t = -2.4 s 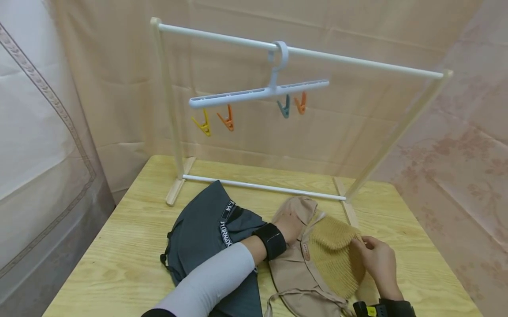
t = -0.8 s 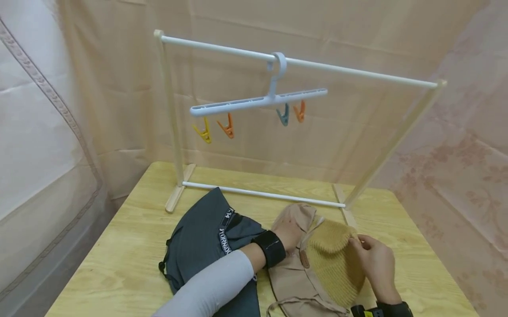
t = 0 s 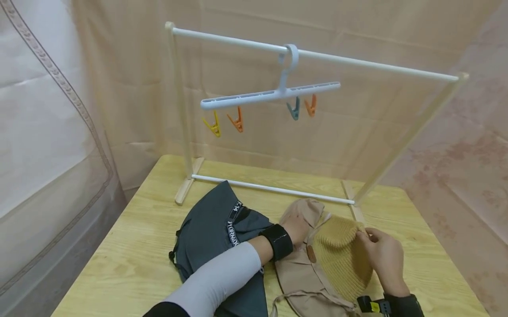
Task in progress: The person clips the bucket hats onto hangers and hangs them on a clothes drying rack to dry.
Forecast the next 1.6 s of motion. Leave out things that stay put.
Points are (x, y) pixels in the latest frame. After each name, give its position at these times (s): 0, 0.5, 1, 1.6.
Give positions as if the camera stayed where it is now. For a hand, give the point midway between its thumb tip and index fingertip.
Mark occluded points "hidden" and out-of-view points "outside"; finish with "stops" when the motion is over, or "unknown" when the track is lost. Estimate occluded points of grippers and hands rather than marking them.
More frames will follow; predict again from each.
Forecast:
right hand: (362, 232) (359, 227) (355, 220) (353, 217)

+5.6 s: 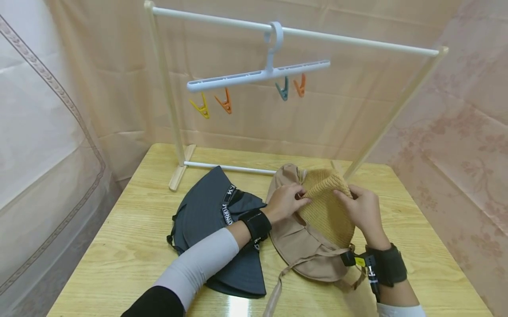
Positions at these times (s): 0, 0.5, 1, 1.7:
tan bucket hat with woven crown: (314, 222) (313, 217) (315, 209) (313, 198)
left hand: (310, 199) (307, 194) (308, 187) (303, 178)
right hand: (337, 193) (336, 186) (337, 183) (328, 167)

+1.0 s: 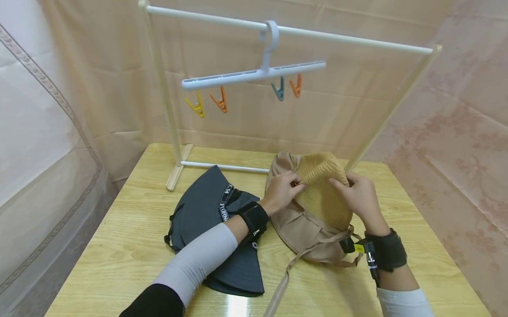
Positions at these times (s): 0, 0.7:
tan bucket hat with woven crown: (312, 208) (310, 196)
left hand: (305, 186) (300, 176)
right hand: (334, 182) (325, 165)

